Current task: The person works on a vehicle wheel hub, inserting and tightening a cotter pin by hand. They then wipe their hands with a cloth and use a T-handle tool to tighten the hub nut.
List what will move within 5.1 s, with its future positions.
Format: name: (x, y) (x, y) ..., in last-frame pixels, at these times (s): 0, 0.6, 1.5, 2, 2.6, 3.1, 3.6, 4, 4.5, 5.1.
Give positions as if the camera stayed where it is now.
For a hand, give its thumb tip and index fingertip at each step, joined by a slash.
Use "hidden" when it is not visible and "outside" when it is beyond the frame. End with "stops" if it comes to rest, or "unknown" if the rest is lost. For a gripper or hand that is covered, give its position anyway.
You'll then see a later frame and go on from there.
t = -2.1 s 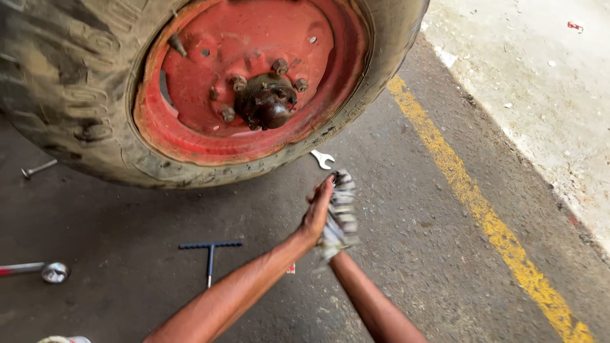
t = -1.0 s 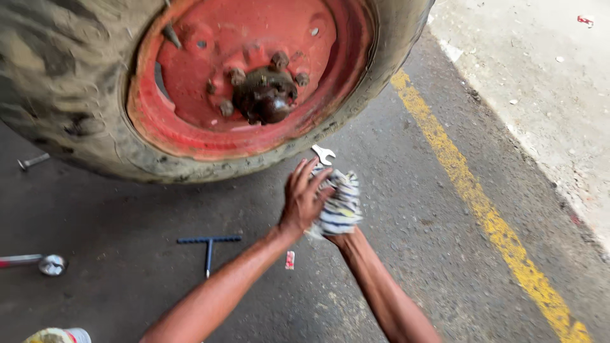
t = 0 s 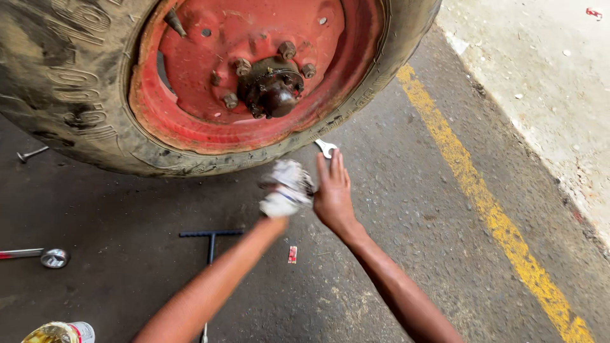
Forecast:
striped cloth rag: (287, 189) (304, 188) (305, 220) (330, 186) (281, 191) (413, 181) (377, 182) (273, 255) (364, 252) (364, 252)
blue T-handle socket wrench: (211, 255) (211, 255) (211, 255) (211, 255) (211, 255) (211, 255) (195, 282) (259, 202) (337, 193) (471, 100)
left hand: (297, 184)/(293, 167) (293, 176)/(293, 172) (306, 164)/(311, 153) (310, 182)/(333, 183) (301, 202)/(295, 180) (228, 231)/(222, 230) (226, 252)/(217, 253) (293, 181)/(291, 186) (344, 202)/(331, 197) (362, 163)/(359, 159)
right hand: (313, 186)/(317, 157) (304, 224)/(300, 216) (316, 200)/(312, 185) (337, 167)/(333, 159) (297, 205)/(294, 191) (432, 158)/(440, 159) (395, 180)/(391, 176) (284, 226)/(291, 211) (384, 230)/(388, 215) (438, 206)/(430, 199)

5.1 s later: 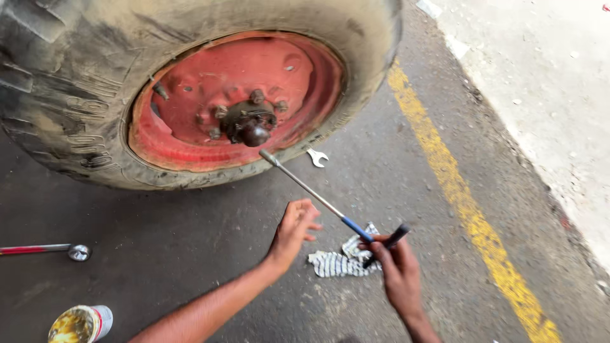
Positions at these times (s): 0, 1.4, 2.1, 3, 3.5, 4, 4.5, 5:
blue T-handle socket wrench: (330, 207) (297, 273) (291, 269) (254, 285) (269, 289) (267, 300) (256, 275) (249, 282)
left hand: (313, 208)/(313, 202) (334, 218)/(340, 221) (332, 217)/(338, 221) (314, 212)/(320, 215) (311, 208)/(319, 210) (311, 208)/(317, 210) (306, 204)/(310, 207) (304, 208)/(309, 208)
right hand: (376, 245)/(372, 238) (366, 254)/(356, 253) (369, 277)/(365, 246) (338, 278)/(333, 253) (336, 291)/(320, 270) (315, 289)/(313, 266) (338, 276)/(330, 259) (344, 280)/(329, 279)

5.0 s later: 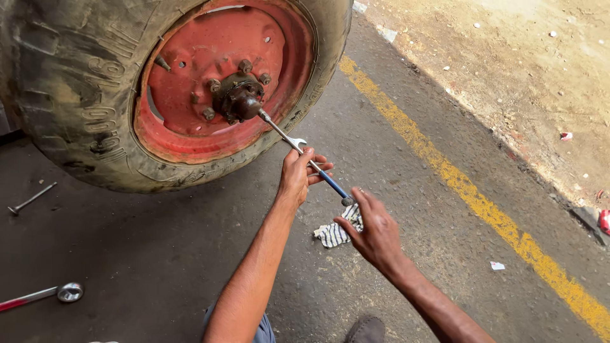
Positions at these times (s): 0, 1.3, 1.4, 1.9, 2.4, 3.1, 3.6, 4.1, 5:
blue T-handle socket wrench: (305, 156) (299, 151) (306, 156) (300, 158) (300, 159) (287, 158) (278, 151) (280, 151) (298, 161)
left hand: (308, 151)/(312, 152) (306, 148)/(310, 150) (304, 147)/(311, 148) (298, 146)/(307, 149) (301, 153)/(310, 157) (274, 138)/(291, 142) (266, 133)/(284, 138) (273, 134)/(290, 140) (303, 159)/(306, 163)
right hand: (361, 197)/(346, 207) (329, 195)/(332, 177) (334, 183)/(336, 172) (325, 196)/(328, 176) (333, 200)/(334, 189) (339, 208)/(316, 188) (327, 210)/(310, 185) (338, 219)/(322, 184) (359, 243)/(350, 213)

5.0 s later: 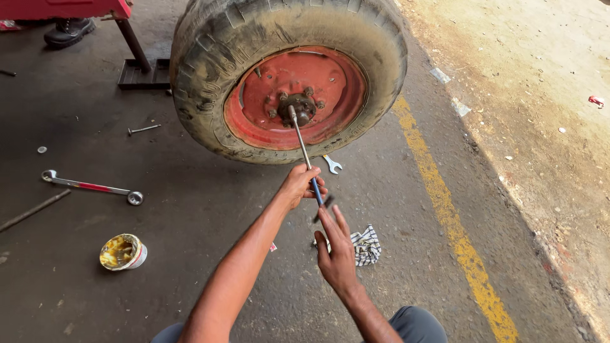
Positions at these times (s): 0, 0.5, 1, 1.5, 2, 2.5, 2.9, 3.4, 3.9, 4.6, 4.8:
left hand: (317, 170)/(318, 173) (318, 173)/(320, 174) (314, 167)/(317, 169) (311, 163)/(314, 167) (311, 159)/(315, 163) (312, 157)/(315, 163) (312, 156)/(315, 162) (314, 159)/(316, 165) (312, 156)/(316, 163) (306, 149)/(313, 155) (304, 149)/(311, 155)
right hand: (320, 232)/(322, 210) (329, 215)/(328, 203) (324, 213)/(325, 206) (319, 221)/(322, 213) (324, 215)/(317, 213) (337, 210)/(315, 210) (325, 219)/(332, 203) (313, 230)/(309, 202) (317, 209)/(321, 185) (307, 202)/(317, 177) (301, 200)/(314, 185)

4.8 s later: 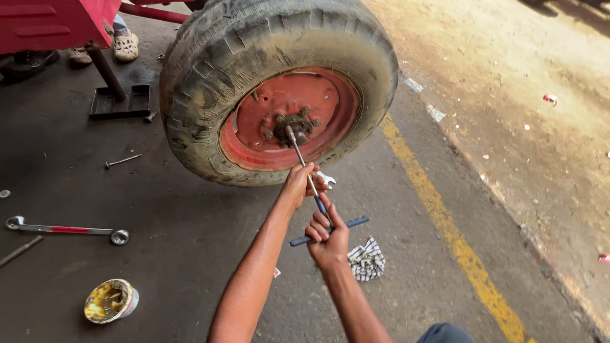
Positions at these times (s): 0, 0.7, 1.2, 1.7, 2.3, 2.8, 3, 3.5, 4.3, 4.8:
blue T-handle socket wrench: (309, 177) (311, 178) (319, 176) (332, 173) (319, 181) (329, 178) (333, 176) (332, 175) (329, 174) (327, 178)
left hand: (310, 163)/(317, 168) (311, 164)/(318, 169) (320, 164)/(326, 168) (331, 169)/(337, 174) (321, 169)/(327, 172) (332, 174)/(337, 177) (341, 177)/(345, 181) (336, 174)/(340, 178) (332, 169)/(335, 172) (327, 168)/(331, 172)
right hand: (319, 214)/(327, 198) (315, 216)/(316, 211) (330, 216)/(334, 199) (355, 197)/(342, 198) (343, 238)/(343, 229) (357, 219)/(338, 221) (379, 211)/(359, 202) (351, 231)/(344, 218) (344, 232)/(338, 223) (358, 224)/(343, 215)

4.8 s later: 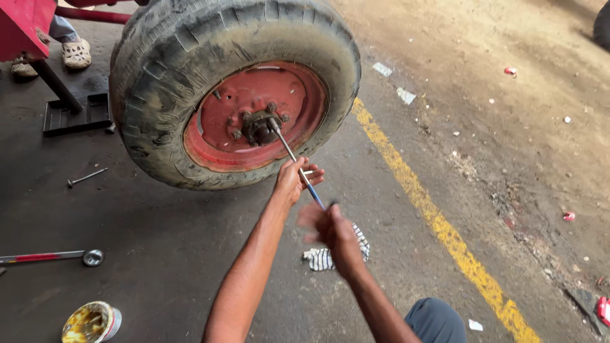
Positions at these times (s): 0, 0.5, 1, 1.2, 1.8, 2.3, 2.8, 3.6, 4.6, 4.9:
blue T-handle socket wrench: (299, 168) (306, 166) (308, 166) (307, 167) (302, 169) (302, 170) (299, 168) (275, 179) stops
left hand: (300, 157)/(305, 161) (307, 157)/(312, 160) (308, 159)/(312, 162) (307, 158)/(311, 162) (303, 160)/(308, 163) (303, 161)/(309, 164) (304, 160)/(309, 165) (270, 159)/(278, 163) (281, 172)/(285, 176) (280, 173)/(283, 177)
right hand: (332, 210)/(318, 203) (344, 195)/(322, 195) (330, 209)/(328, 196) (338, 216)/(333, 193) (335, 202)/(330, 195) (320, 207)/(318, 188) (317, 203)/(319, 193) (292, 217)/(294, 208) (301, 219)/(293, 215) (315, 225)/(314, 214)

